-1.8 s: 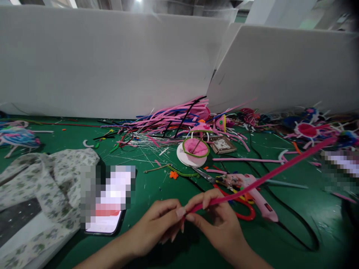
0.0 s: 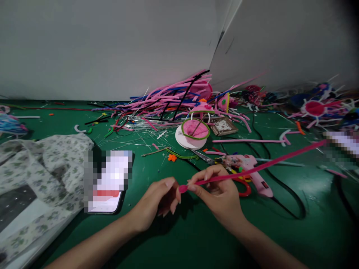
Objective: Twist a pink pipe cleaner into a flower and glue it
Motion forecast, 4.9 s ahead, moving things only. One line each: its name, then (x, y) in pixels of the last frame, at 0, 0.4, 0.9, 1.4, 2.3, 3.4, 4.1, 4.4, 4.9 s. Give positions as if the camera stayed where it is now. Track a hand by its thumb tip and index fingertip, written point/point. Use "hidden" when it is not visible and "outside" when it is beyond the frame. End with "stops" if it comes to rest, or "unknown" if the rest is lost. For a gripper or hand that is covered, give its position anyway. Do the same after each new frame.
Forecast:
hot pink pipe cleaner: (250, 172) (256, 176) (261, 196) (249, 225) (249, 227) (261, 213) (261, 214) (264, 218) (240, 233)
left hand: (175, 179)/(180, 203) (183, 186)/(181, 201) (188, 195)/(189, 210) (184, 189)/(186, 207) (181, 181)/(182, 198) (184, 193)/(169, 210) (179, 183)/(172, 201) (182, 186)/(173, 204) (181, 183)/(175, 201)
right hand: (190, 183)/(206, 180) (189, 185)/(202, 179) (188, 187)/(207, 186) (190, 193)/(203, 188) (189, 193)/(198, 194) (186, 196)/(200, 196) (189, 193)/(205, 198) (191, 192)/(210, 200) (189, 195)/(206, 202)

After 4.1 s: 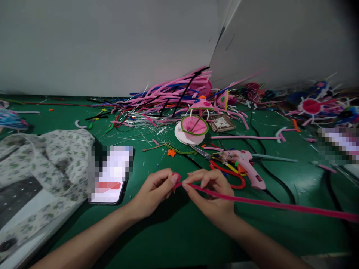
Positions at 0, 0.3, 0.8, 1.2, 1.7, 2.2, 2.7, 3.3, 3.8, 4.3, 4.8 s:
hot pink pipe cleaner: (252, 202) (255, 204) (233, 218) (231, 223) (223, 218) (221, 215) (235, 220) (252, 205) (252, 208) (237, 218) (224, 221)
left hand: (178, 175)/(171, 192) (181, 178)/(172, 195) (180, 176)/(175, 192) (182, 178)/(178, 194) (181, 176)/(179, 191) (177, 171)/(177, 185) (180, 178)/(171, 190) (183, 181)/(173, 196) (178, 172)/(173, 187) (180, 175)/(173, 192) (181, 177)/(176, 194)
right hand: (187, 184)/(202, 188) (189, 183)/(207, 190) (187, 186)/(203, 192) (188, 186)/(203, 196) (186, 185)/(193, 189) (186, 186)/(190, 184) (185, 191)/(191, 191) (187, 189)/(201, 193) (187, 187)/(199, 190) (187, 186)/(201, 196) (187, 185)/(204, 199)

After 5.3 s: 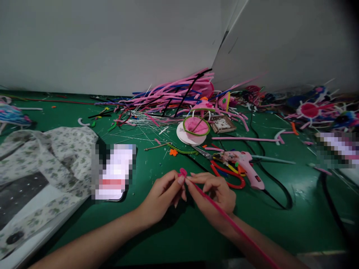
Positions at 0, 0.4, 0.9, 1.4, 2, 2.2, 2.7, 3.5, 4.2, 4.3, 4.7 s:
hot pink pipe cleaner: (222, 211) (215, 209) (224, 211) (229, 214) (234, 205) (233, 208) (220, 215) (219, 216) (219, 212) (223, 213) (216, 211)
left hand: (184, 177)/(183, 192) (179, 172)/(181, 186) (180, 170)/(176, 182) (183, 173)/(175, 187) (180, 168)/(177, 183) (180, 170)/(173, 186) (183, 175)/(175, 192) (182, 174)/(176, 192) (181, 172)/(180, 190) (182, 173)/(180, 189) (183, 175)/(183, 189)
right hand: (189, 183)/(202, 193) (185, 186)/(190, 190) (185, 186)/(192, 187) (183, 185)/(194, 184) (188, 182)/(203, 185) (188, 182)/(202, 187) (189, 183)/(206, 195) (190, 182)/(207, 197) (188, 182)/(203, 185) stops

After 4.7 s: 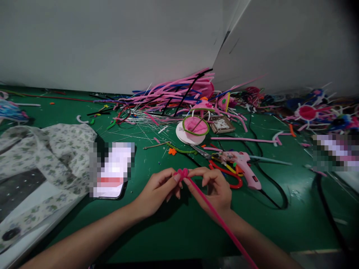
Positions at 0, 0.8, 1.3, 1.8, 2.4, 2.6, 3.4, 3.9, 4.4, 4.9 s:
hot pink pipe cleaner: (213, 210) (217, 213) (215, 211) (233, 212) (231, 217) (239, 207) (242, 188) (242, 205) (231, 204) (213, 213)
left hand: (181, 174)/(181, 187) (177, 170)/(179, 187) (180, 173)/(178, 186) (180, 173)/(176, 187) (181, 174)/(174, 188) (180, 172)/(174, 186) (183, 175)/(176, 189) (181, 172)/(179, 194) (182, 175)/(176, 195) (183, 177)/(180, 194)
right hand: (188, 182)/(203, 187) (187, 183)/(205, 197) (189, 184)/(207, 200) (185, 185)/(205, 200) (186, 183)/(204, 196) (182, 184)/(202, 195) (186, 184)/(205, 186) (186, 183)/(207, 191) (187, 183)/(206, 189) (186, 186)/(195, 199)

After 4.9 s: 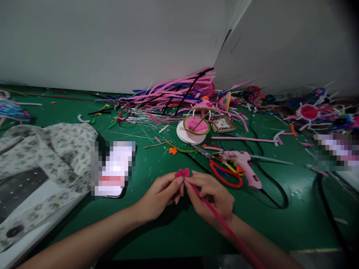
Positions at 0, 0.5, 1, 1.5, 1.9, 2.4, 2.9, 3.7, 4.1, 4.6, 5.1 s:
hot pink pipe cleaner: (214, 211) (228, 204) (226, 195) (213, 210) (216, 212) (223, 197) (223, 192) (223, 204) (219, 202) (211, 204) (216, 200)
left hand: (184, 176)/(181, 193) (180, 171)/(179, 185) (183, 174)/(182, 190) (181, 172)/(180, 188) (181, 173)/(180, 188) (181, 169)/(175, 188) (182, 172)/(173, 189) (179, 167)/(178, 187) (180, 170)/(177, 182) (181, 170)/(180, 182) (184, 175)/(178, 190)
right hand: (187, 185)/(196, 198) (188, 184)/(199, 188) (188, 177)/(207, 185) (186, 185)/(196, 198) (185, 186)/(193, 195) (187, 183)/(200, 189) (187, 182)/(202, 186) (188, 182)/(201, 193) (188, 183)/(199, 191) (183, 189)/(197, 201) (188, 182)/(203, 195)

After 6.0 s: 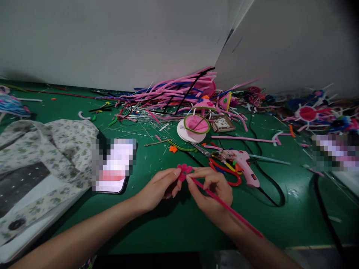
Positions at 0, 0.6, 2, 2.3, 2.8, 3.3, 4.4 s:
hot pink pipe cleaner: (217, 199) (218, 192) (221, 189) (221, 183) (215, 181) (214, 184) (215, 180)
left hand: (181, 168)/(179, 187) (182, 168)/(177, 186) (182, 177)/(183, 190) (182, 169)/(182, 188) (186, 176)/(183, 187) (186, 178)/(180, 189) (184, 173)/(181, 185)
right hand: (190, 180)/(202, 189) (186, 180)/(200, 184) (191, 175)/(205, 181) (190, 175)/(205, 178) (188, 180)/(204, 180) (186, 183)/(204, 185) (185, 178)/(201, 178)

